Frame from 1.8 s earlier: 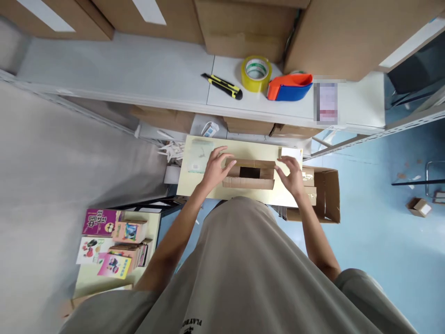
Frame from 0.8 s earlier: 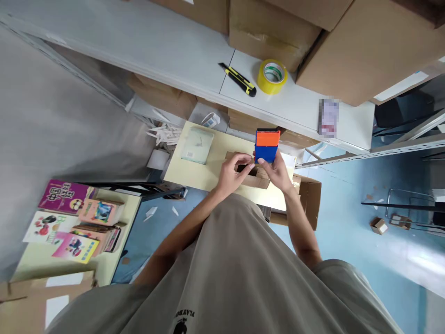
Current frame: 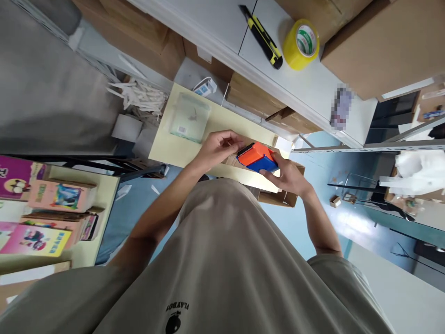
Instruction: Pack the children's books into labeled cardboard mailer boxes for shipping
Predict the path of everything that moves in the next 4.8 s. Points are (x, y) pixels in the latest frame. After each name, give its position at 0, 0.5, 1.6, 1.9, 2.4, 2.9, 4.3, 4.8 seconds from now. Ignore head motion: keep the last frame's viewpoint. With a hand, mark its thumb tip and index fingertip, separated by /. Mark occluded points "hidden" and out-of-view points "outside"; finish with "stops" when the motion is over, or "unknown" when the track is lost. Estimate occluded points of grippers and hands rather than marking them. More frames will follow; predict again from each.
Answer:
small brown cardboard mailer box: (240, 153) (240, 153) (239, 152) (238, 152) (247, 156) (253, 161) (250, 160) (257, 157)
blue and orange tape dispenser: (257, 158) (259, 158) (245, 147) (244, 150) (246, 159) (268, 164) (296, 165) (294, 167)
left hand: (246, 143)/(239, 144) (230, 143)/(227, 148) unknown
right hand: (257, 171)/(259, 157) (254, 163)/(279, 170) (236, 148)/(257, 158) (236, 150)/(257, 160) (240, 159)/(259, 168) (262, 165)/(278, 171) (291, 167)/(299, 172) (289, 165)/(294, 172)

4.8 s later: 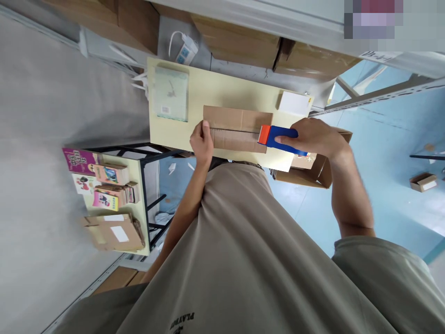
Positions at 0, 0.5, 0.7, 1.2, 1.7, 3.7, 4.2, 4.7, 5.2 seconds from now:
small brown cardboard mailer box: (236, 130) (221, 131) (218, 132) (218, 130) hidden (221, 130) (226, 119) (224, 121) (223, 107)
blue and orange tape dispenser: (282, 139) (282, 142) (283, 143) (281, 143) (264, 142) outside stops
left hand: (209, 117)/(210, 128) (196, 116)/(191, 135) (194, 117)/(186, 137) (192, 118)/(186, 135) unknown

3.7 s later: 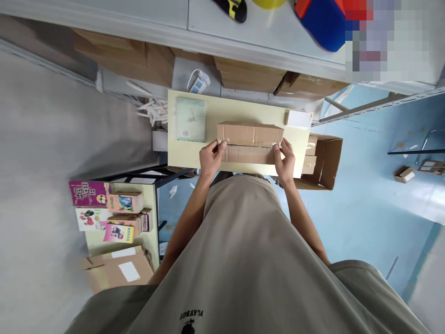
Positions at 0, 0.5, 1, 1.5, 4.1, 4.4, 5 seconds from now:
small brown cardboard mailer box: (250, 144) (244, 135) (244, 137) (250, 125) (252, 139) stops
pale green book in plastic wrap: (191, 120) (191, 120) (191, 120) (191, 120) (191, 122) (190, 118) (264, 125)
left hand: (225, 141)/(222, 151) (218, 158)/(223, 155) (221, 125)/(220, 126) (217, 137)/(220, 133) (185, 126)/(180, 125) (181, 125)/(177, 123) (247, 123)/(258, 125)
right hand: (278, 147)/(275, 136) (269, 162)/(262, 157) (273, 137)/(270, 136) (288, 147)/(276, 143) (189, 130)/(197, 128) (171, 140)/(180, 130) (274, 128)/(262, 114)

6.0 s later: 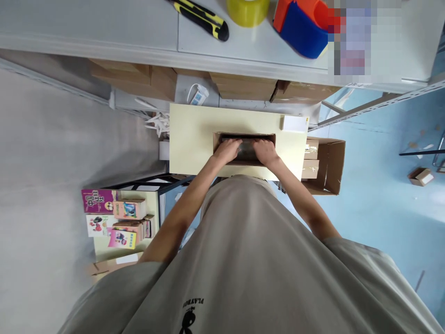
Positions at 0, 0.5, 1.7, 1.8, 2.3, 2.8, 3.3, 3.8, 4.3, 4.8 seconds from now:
blue and orange tape dispenser: (304, 27) (304, 27) (304, 27) (304, 27) (304, 27) (300, 26) (250, 112) (226, 152) (217, 160) (225, 146)
left hand: (237, 149)/(243, 144) (217, 146)/(218, 141) (222, 149)/(225, 141) (221, 149)/(224, 141) (216, 137)/(219, 132) (257, 61)/(266, 51) (244, 139)/(240, 135) (216, 160)/(211, 148) (201, 152)/(204, 152) (202, 141)/(203, 149)
right hand: (257, 146)/(252, 146) (271, 149)/(270, 143) (267, 150)/(265, 143) (265, 150)/(264, 144) (268, 144)/(266, 138) (295, 42)/(306, 21) (248, 128)/(251, 123) (228, 164)/(239, 157) (223, 172)/(232, 159) (226, 151)/(254, 152)

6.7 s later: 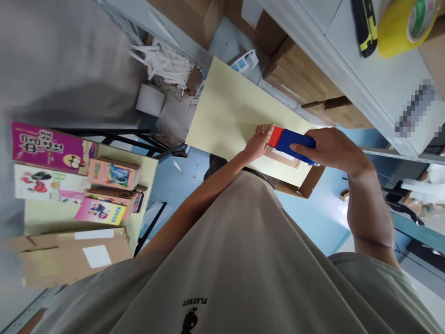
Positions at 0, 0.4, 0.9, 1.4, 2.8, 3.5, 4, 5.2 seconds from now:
small brown cardboard mailer box: (280, 148) (281, 145) (279, 145) (280, 144) (282, 146) (311, 157) (325, 167) (287, 150)
blue and orange tape dispenser: (292, 144) (309, 149) (304, 147) (323, 159) (301, 162) (326, 157) (407, 87) (395, 91)
left hand: (266, 142)/(274, 135) (264, 139)/(269, 130) (266, 131)/(261, 128) (263, 131)/(259, 132) (268, 132)/(263, 133) (313, 144)/(311, 130) (400, 133)/(409, 114) (266, 139)/(262, 143)
right hand: (288, 146)/(304, 152) (309, 150)/(323, 156) (304, 150)/(312, 153) (324, 162)/(329, 167) (301, 166)/(300, 164) (328, 165)/(325, 165) (395, 102)/(397, 91) (304, 155)/(295, 151)

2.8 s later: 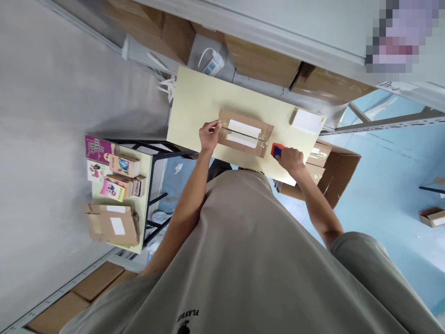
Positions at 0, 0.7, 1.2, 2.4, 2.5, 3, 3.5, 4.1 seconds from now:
small brown cardboard mailer box: (244, 133) (242, 135) (236, 140) (241, 135) (240, 130) (241, 133) (238, 129) (238, 129)
blue and orange tape dispenser: (280, 152) (288, 137) outside outside stops
left hand: (222, 119)/(221, 122) (247, 119)/(249, 104) (299, 55)/(330, 17) (223, 127)/(222, 132) (221, 128)/(220, 129) (217, 145)/(220, 138) (212, 121)/(219, 117) (281, 127)/(280, 122)
right hand: (276, 156)/(280, 155) (285, 147)/(291, 149) (320, 13)/outside (264, 140)/(265, 138) (263, 142)/(265, 140) (254, 155)/(259, 154) (276, 160)/(278, 160) (317, 132)/(314, 133)

